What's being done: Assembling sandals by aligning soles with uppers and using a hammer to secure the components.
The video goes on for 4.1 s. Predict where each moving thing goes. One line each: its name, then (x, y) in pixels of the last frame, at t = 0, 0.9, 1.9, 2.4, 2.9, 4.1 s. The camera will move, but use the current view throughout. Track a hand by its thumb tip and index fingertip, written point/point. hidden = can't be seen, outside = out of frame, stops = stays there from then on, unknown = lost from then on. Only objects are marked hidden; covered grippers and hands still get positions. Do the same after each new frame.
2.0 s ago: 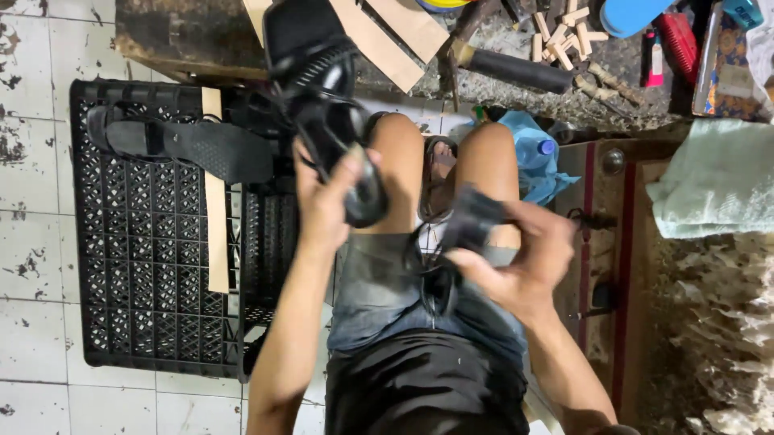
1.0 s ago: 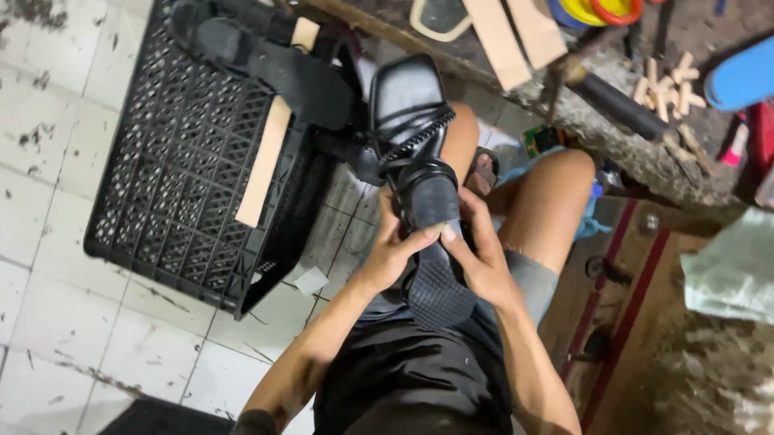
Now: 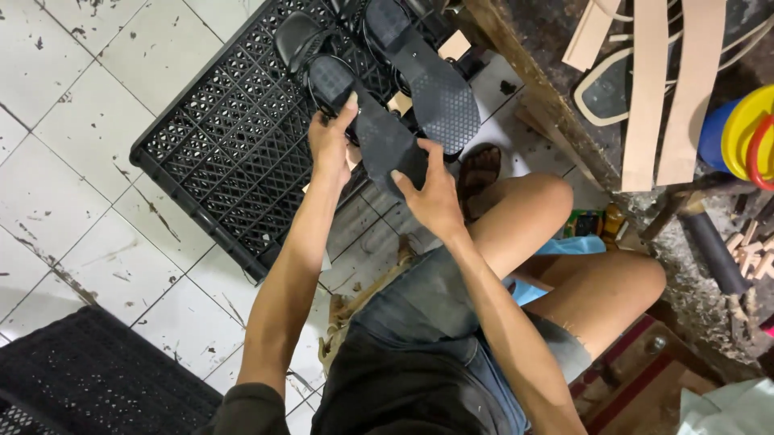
black strappy heeled sandal: (312, 58) (382, 66) hidden hidden hidden hidden
black strappy heeled sandal: (369, 124) (344, 119) (344, 119) hidden hidden hidden
left hand: (357, 96)/(343, 103) (461, 232)/(466, 204) outside outside outside outside
right hand: (394, 171)/(417, 138) (505, 232)/(501, 186) outside outside outside outside

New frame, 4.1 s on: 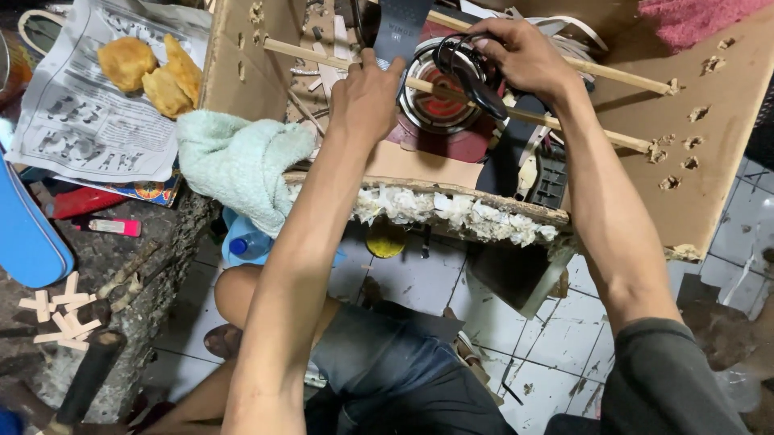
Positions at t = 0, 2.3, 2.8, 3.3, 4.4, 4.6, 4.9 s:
black sandal upper with pink underside: (474, 75) hidden hidden (461, 81) outside outside outside
hammer with black handle: (82, 387) (82, 387) (82, 387) (82, 387) (82, 387) (136, 384) (227, 380)
dark grey outsole: (400, 27) (406, 32) (406, 31) (416, 45) hidden hidden hidden
left hand: (364, 101)/(394, 73) (368, 106)/(404, 73) (394, 120)/(407, 62) (419, 143)/(389, 70) outside outside outside/(230, 423)

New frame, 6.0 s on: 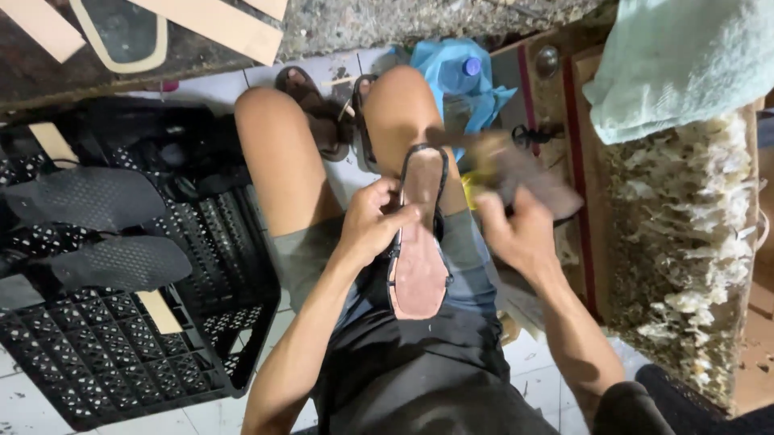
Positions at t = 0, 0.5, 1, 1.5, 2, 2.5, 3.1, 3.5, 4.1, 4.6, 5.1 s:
black sandal upper with pink underside: (420, 232) (422, 232) (415, 231) (376, 203) (369, 211) (370, 215) (371, 209) (369, 210) (374, 206) (375, 205) (374, 197)
hammer with black handle: (505, 175) (509, 169) (494, 204) (543, 204) (496, 202) (505, 176) (519, 200) (538, 214) (512, 226) (501, 253) (469, 263)
left hand: (420, 210)/(412, 196) (425, 210)/(411, 200) (413, 209)/(398, 197) (349, 212)/(319, 192) (345, 228)/(325, 215) (340, 229)/(318, 223) (343, 228)/(321, 221) (339, 228)/(321, 220) (344, 227)/(330, 223) (342, 221)/(328, 218) (345, 215)/(326, 210)
right hand: (469, 193)/(476, 202) (494, 196)/(496, 213) (473, 218)/(482, 232) (525, 225)/(504, 214) (479, 228)/(492, 250) (505, 193)/(492, 237) (510, 215)/(493, 233) (523, 223)/(495, 235) (505, 238)/(483, 250) (489, 257)/(473, 277) (453, 278)/(457, 275)

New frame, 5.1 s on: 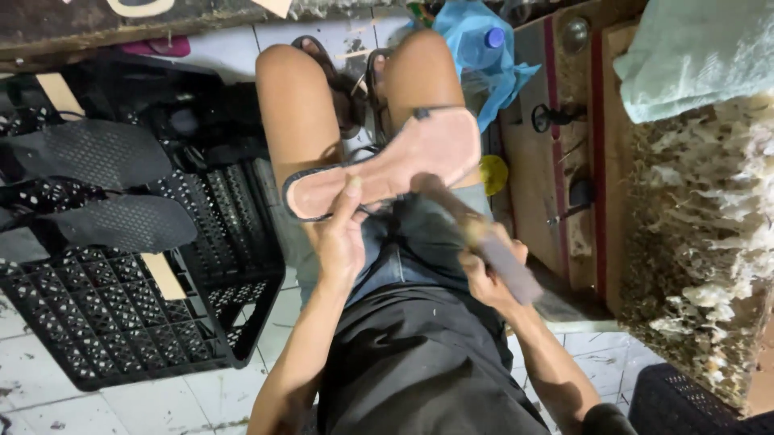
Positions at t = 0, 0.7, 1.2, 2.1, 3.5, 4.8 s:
hammer with black handle: (481, 239) outside outside outside hidden hidden
small tan strip: hidden hidden outside (390, 230) (395, 263) (355, 196)
left hand: (354, 185)/(335, 179) (338, 165)/(307, 147) (338, 119)/(318, 100) (397, 247)/(399, 204) (383, 263)/(394, 260) (342, 229)/(338, 239)
right hand: (463, 256)/(467, 254) outside outside (394, 220)/(394, 216) (405, 257)/(401, 264) (372, 197)/(372, 202)

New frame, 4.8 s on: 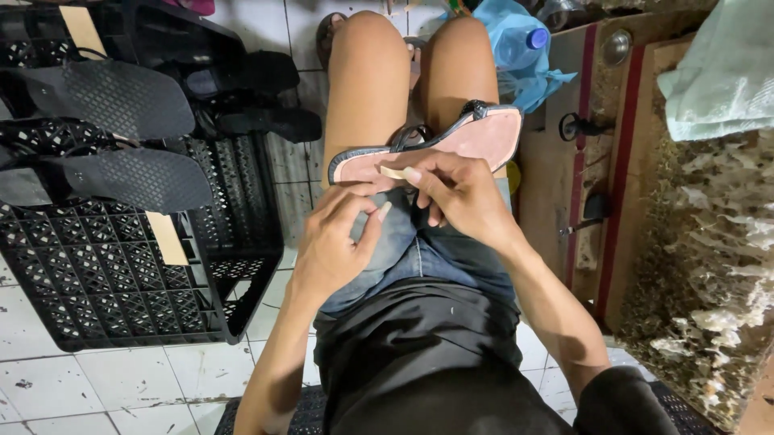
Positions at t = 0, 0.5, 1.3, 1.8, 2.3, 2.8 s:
small tan strip: hidden hidden hidden (414, 197) (418, 157) (404, 157)
left hand: (381, 204)/(375, 213) (383, 204)/(376, 213) (399, 203)/(391, 206) (399, 192)/(403, 190) (363, 159)/(349, 137) (371, 156)/(362, 137)
right hand: (413, 175)/(410, 181) (411, 179)/(410, 183) (414, 171)/(439, 181) (427, 202)/(422, 187) (430, 166)/(432, 157) (426, 161)/(414, 156)

